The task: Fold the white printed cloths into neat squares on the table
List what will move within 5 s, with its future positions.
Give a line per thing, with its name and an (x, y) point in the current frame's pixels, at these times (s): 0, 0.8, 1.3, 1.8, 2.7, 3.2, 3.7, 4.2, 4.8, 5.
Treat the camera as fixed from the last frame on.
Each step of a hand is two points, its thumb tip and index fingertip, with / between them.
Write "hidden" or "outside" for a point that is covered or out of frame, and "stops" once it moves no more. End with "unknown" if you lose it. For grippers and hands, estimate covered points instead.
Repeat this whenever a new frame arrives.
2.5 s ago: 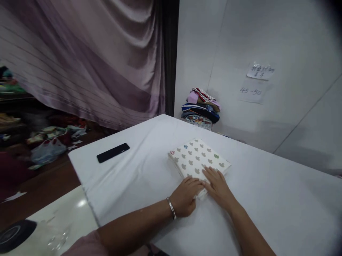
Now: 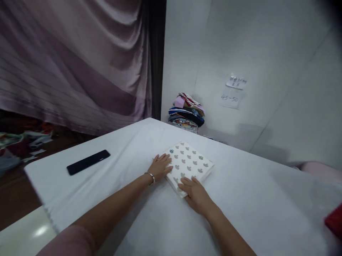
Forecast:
folded white cloth with grey print: (186, 164) (184, 165) (183, 164) (181, 164) (173, 164) stops
left hand: (172, 168)/(174, 160) (164, 165)/(158, 159) (164, 159)/(160, 152) (167, 161)/(160, 151) (185, 194)/(190, 179) (184, 195)/(191, 182) (185, 196)/(192, 184) stops
right hand: (189, 197)/(177, 187) (215, 171)/(218, 162) (210, 174)/(214, 162) (206, 172)/(206, 165) (201, 176)/(199, 175) (199, 159)/(199, 153) (199, 154)/(195, 151) (199, 153)/(195, 150) (183, 162)/(183, 154) (185, 165)/(184, 160)

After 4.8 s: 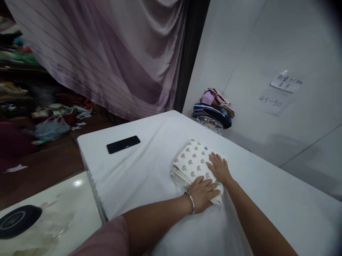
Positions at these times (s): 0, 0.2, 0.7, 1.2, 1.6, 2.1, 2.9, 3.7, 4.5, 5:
left hand: (215, 205)/(222, 193) (216, 207)/(222, 193) (178, 163)/(177, 159) (176, 169)/(176, 164) (179, 164)/(176, 165) (176, 165)/(176, 161) (191, 173)/(191, 162) (191, 174)/(191, 163) (190, 173)/(191, 163) (185, 161)/(182, 154)
right hand: (209, 164)/(209, 155) (212, 168)/(210, 162) (215, 202)/(209, 189) (221, 205)/(211, 193) (218, 206)/(213, 193) (218, 206)/(213, 193) (200, 160)/(202, 149) (191, 148)/(196, 141) (205, 183)/(207, 173) (216, 189)/(224, 183)

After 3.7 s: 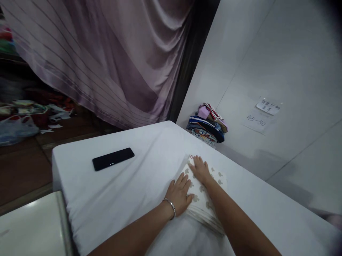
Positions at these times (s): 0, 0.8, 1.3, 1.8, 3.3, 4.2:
folded white cloth with grey print: (204, 189) (203, 188) (205, 189) (224, 212) (226, 212) (220, 211)
left hand: (193, 196)/(192, 181) (193, 195)/(191, 181) (187, 180)/(183, 171) (200, 203)/(195, 205) (191, 178)/(193, 171) (187, 181)/(191, 173)
right hand: (191, 164)/(195, 157) (207, 206)/(208, 193) (222, 214)/(227, 205) (260, 235)/(257, 222) outside/(206, 230) outside/(205, 240)

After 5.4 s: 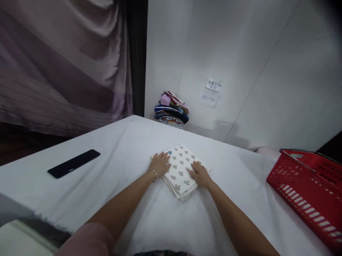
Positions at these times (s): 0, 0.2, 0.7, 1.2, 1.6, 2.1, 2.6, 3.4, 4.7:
folded white cloth with grey print: (180, 169) (181, 169) (179, 171) (178, 177) (178, 179) (178, 181) (178, 181) (175, 178) (167, 169)
left hand: (170, 164)/(170, 157) (171, 165)/(170, 157) (165, 196)/(173, 186) (175, 192)/(179, 181) (170, 201)/(174, 184) (169, 202)/(173, 184) (157, 174)/(154, 169) (160, 159)/(160, 162) (172, 205)/(175, 193)
right hand: (191, 169)/(191, 163) (197, 165)/(197, 160) (198, 180)/(199, 173) (185, 179)/(185, 166) (178, 176)/(178, 166) (182, 167)/(183, 159) (197, 175)/(202, 171) (192, 172)/(188, 171) (184, 180)/(183, 169)

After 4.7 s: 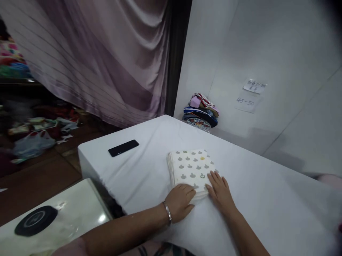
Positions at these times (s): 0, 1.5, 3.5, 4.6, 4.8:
left hand: (194, 207)/(197, 196) (174, 165)/(172, 170) (168, 157)/(171, 151) stops

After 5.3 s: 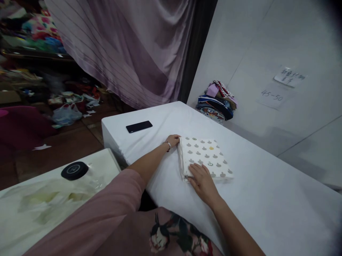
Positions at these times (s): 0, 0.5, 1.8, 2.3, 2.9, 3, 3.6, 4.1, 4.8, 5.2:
left hand: (180, 140)/(182, 138) (180, 140)/(182, 138) (178, 141)/(183, 138) (179, 140)/(183, 137) (191, 154)/(191, 146) (191, 155)/(192, 147) (199, 158)/(195, 147) (197, 160)/(194, 149) (195, 150)/(190, 140) (195, 150)/(190, 140)
right hand: (190, 179)/(187, 168) (192, 179)/(186, 172) (192, 182)/(183, 173) (187, 183)/(182, 175) (193, 173)/(189, 165) (199, 165)/(198, 157) (201, 166)/(202, 158) (207, 150)/(211, 144) (207, 147)/(210, 142) (203, 144)/(207, 139)

